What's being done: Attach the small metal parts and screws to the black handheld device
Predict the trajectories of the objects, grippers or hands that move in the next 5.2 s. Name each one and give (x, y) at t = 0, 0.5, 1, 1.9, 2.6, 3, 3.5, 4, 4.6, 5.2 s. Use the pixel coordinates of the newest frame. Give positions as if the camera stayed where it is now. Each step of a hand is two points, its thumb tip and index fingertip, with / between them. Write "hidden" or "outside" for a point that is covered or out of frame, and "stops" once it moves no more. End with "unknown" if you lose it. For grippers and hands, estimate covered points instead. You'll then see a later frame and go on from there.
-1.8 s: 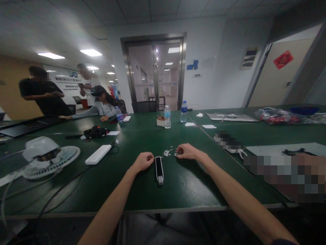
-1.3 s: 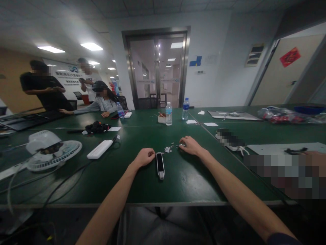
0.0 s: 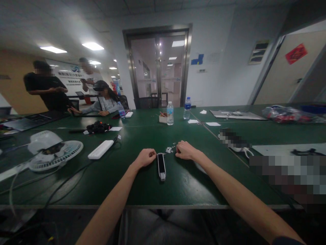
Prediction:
left hand: (156, 155)/(156, 157) (155, 155)/(156, 157) (156, 155)/(157, 157) (156, 155)/(157, 157) (155, 154)/(157, 154) (156, 152)/(156, 154) (157, 151)/(155, 154) (158, 149)/(155, 153) (156, 154)/(156, 156) (157, 154)/(156, 156)
right hand: (177, 153)/(179, 154) (167, 154)/(167, 154) (165, 155)/(166, 155) (166, 155)/(166, 155) (194, 131)/(192, 130) (181, 141)/(179, 140) (174, 146)/(172, 146) (175, 146)/(175, 145) (169, 150)/(168, 151) (166, 154)/(166, 154)

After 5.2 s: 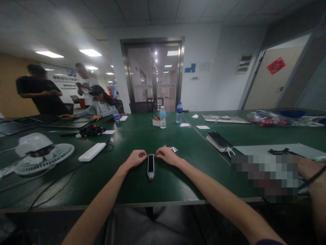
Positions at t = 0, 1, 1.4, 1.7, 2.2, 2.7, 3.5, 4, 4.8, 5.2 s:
right hand: (157, 156)/(156, 155) (164, 152)/(161, 149) (166, 143)/(165, 143) (170, 144)/(170, 145) (158, 152)/(158, 153) (158, 153)/(160, 154) (161, 156)/(161, 156) (150, 155)/(149, 154) (153, 151)/(155, 150) (156, 156)/(157, 157)

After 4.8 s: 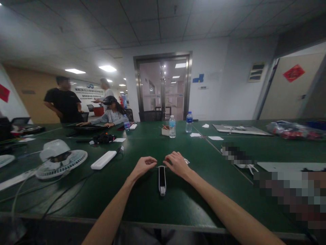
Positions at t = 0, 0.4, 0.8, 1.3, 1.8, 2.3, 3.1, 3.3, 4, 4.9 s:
right hand: (165, 162)/(166, 162) (167, 168)/(168, 169) (167, 168)/(168, 169) (167, 168)/(167, 169) (185, 156)/(185, 157) (188, 158)/(188, 159) (187, 162)/(187, 162) (188, 160)/(188, 160) (184, 162)/(184, 162) (164, 164)/(165, 162)

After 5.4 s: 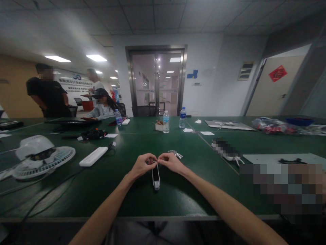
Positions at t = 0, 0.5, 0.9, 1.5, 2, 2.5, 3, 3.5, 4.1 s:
left hand: (157, 163)/(157, 161) (152, 162)/(151, 160) (153, 162)/(152, 161) (154, 162)/(154, 160) (156, 161)/(158, 159) (156, 162)/(158, 160) (152, 159)/(153, 158) stops
right hand: (158, 161)/(158, 162) (178, 158)/(176, 159) (179, 160)/(176, 161) (163, 158)/(162, 160) (157, 159)/(157, 160) (157, 159)/(157, 160) (170, 150)/(170, 148) (178, 148)/(179, 149) (171, 150)/(170, 152)

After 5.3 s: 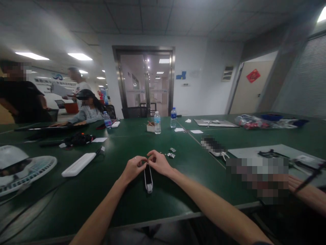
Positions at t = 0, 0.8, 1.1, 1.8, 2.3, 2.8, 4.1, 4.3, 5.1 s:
left hand: (146, 164)/(147, 161) (139, 166)/(139, 164) (140, 168)/(141, 166) (141, 168)/(142, 165) (142, 166)/(142, 165) (142, 166)/(142, 165) (141, 166)/(143, 163) (141, 166)/(142, 162) (142, 165)/(142, 166)
right hand: (149, 162)/(147, 156) (158, 161)/(157, 161) (161, 165)/(159, 165) (154, 164)/(155, 166) stops

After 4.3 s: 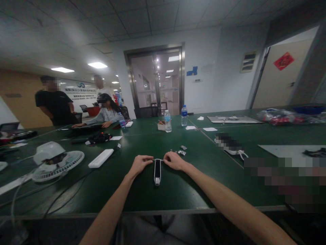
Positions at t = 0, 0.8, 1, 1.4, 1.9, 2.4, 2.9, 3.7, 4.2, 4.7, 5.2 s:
right hand: (165, 161)/(165, 162) (165, 160)/(165, 162) (165, 160)/(165, 162) (164, 160)/(165, 162) (165, 161)/(165, 162) (165, 160)/(165, 162) (164, 161)/(165, 162) (163, 161)/(164, 162) (162, 161)/(163, 162) (162, 160)/(164, 161) (183, 152)/(181, 151)

